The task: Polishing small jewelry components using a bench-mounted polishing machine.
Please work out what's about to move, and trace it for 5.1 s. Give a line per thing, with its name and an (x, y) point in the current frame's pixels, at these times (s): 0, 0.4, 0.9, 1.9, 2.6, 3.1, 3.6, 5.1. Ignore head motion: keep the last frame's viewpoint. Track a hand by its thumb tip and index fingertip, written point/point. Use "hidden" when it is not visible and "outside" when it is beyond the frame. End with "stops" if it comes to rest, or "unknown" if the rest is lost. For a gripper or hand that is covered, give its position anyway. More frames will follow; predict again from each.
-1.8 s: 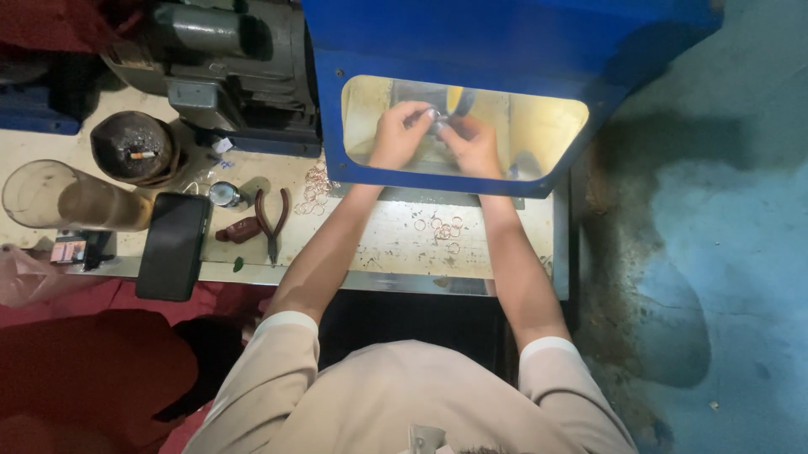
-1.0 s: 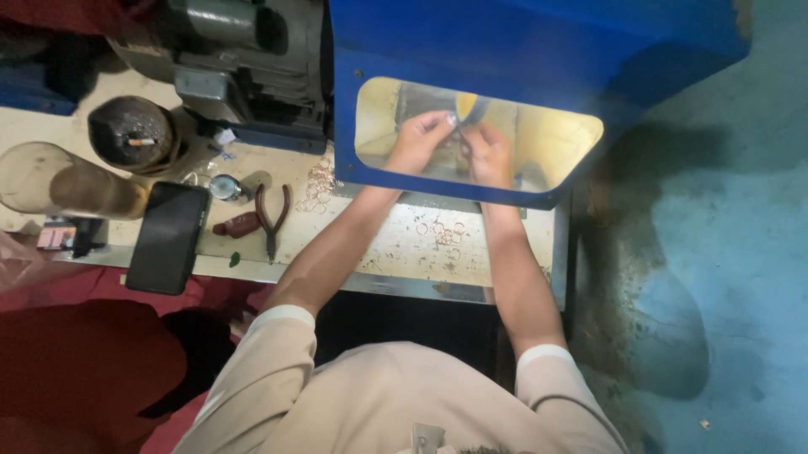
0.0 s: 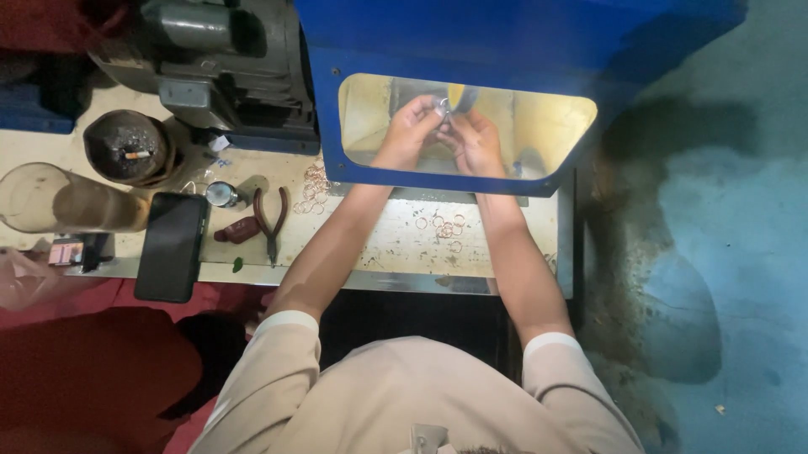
right hand: (448, 114)/(449, 111) (448, 117)/(451, 113) (446, 117)/(453, 116) (445, 120)/(452, 125) (456, 120)/(460, 127) (438, 119)/(444, 124) stops

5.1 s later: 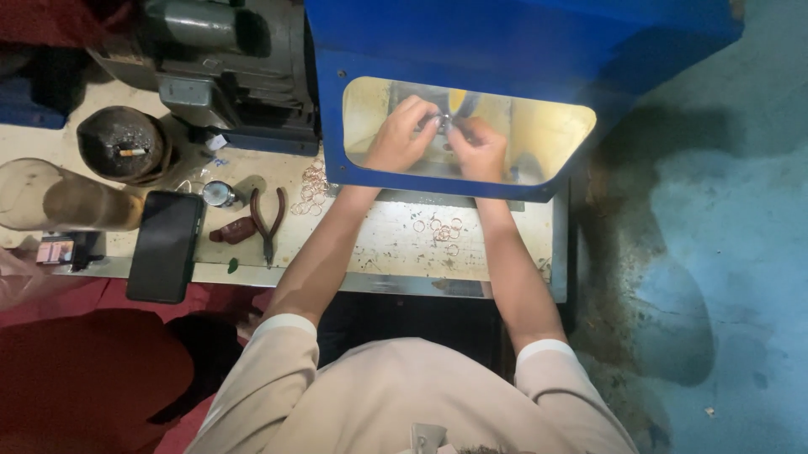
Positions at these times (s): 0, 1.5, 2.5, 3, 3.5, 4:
left hand: (438, 119)/(440, 114) (441, 127)/(449, 121) (452, 119)/(454, 114) (448, 122)/(456, 118) (441, 129)/(447, 125) (444, 120)/(451, 118)

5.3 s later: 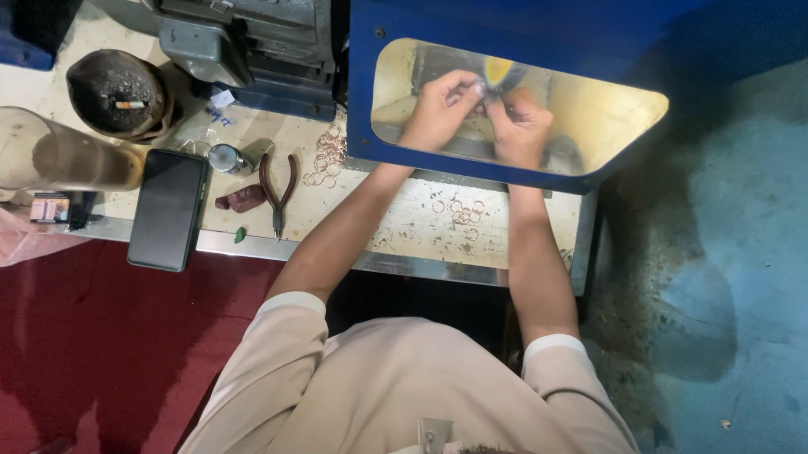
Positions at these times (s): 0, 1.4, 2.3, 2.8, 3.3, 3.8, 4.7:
small metal ring: (485, 88) (480, 90) (479, 93) (480, 88) (435, 182) (478, 106) (483, 91)
small dark ring holder: (495, 96) (493, 101) (489, 100) (491, 97) (437, 191) (480, 113) (494, 100)
left hand: (483, 89)/(489, 87) (478, 88)/(484, 88) (477, 93)/(482, 89) (478, 90)/(483, 83) (446, 59)/(446, 59) (470, 83)/(474, 85) (481, 92)/(488, 87)
right hand: (486, 93)/(484, 97) (488, 96)/(484, 100) (483, 94)/(479, 88) (482, 91)/(481, 90) (438, 184)/(454, 189) (480, 110)/(475, 113) (488, 96)/(486, 98)

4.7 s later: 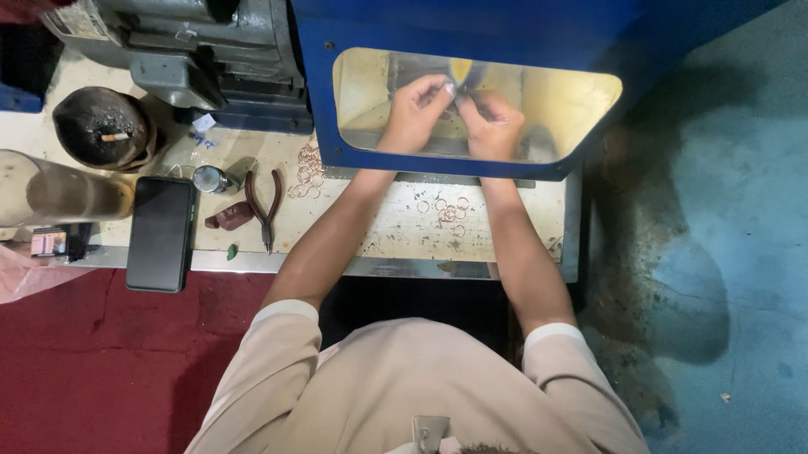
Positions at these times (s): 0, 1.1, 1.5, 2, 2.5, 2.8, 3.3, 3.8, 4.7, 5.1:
small metal ring: (423, 206) (423, 206) (423, 206) (423, 206) (423, 206) (432, 169) (448, 103) (447, 90) (455, 86) (455, 85)
small dark ring holder: (466, 97) (458, 102) (459, 97) (464, 103) (405, 137) (424, 184) (455, 109) (451, 101) (461, 98) (462, 97)
left hand: (453, 90)/(459, 85) (451, 96)/(454, 100) (449, 89)/(456, 89) (451, 94)/(456, 95) (391, 53)/(396, 72) (385, 55)/(392, 63) (439, 94)/(442, 75) (438, 86)/(446, 87) (454, 86)/(454, 74) (456, 86)/(457, 77)
right hand: (459, 94)/(458, 96) (459, 93)/(452, 98) (457, 90)/(459, 103) (455, 106)/(456, 99) (404, 134)/(420, 153) (415, 206)/(410, 192) (447, 105)/(455, 95) (447, 100)/(452, 98) (460, 89)/(461, 99) (463, 89)/(463, 96)

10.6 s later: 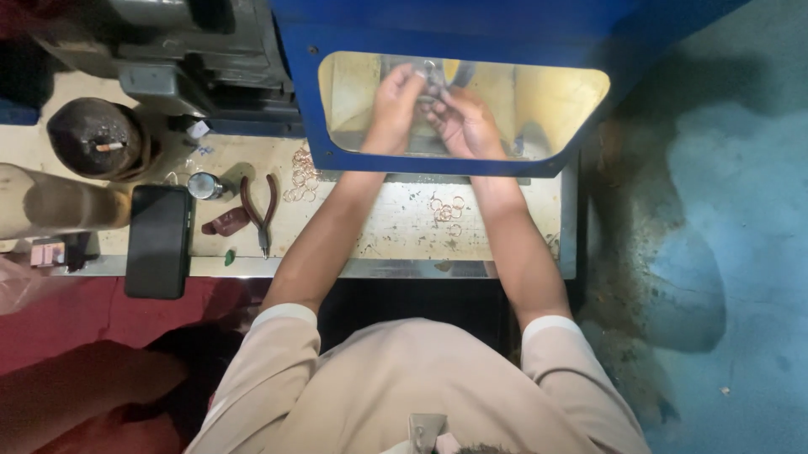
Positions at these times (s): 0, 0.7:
small metal ring: (431, 66) (409, 96)
left hand: (423, 74)/(428, 70) (370, 65)/(377, 67)
right hand: (440, 91)/(435, 88) (429, 69)/(483, 77)

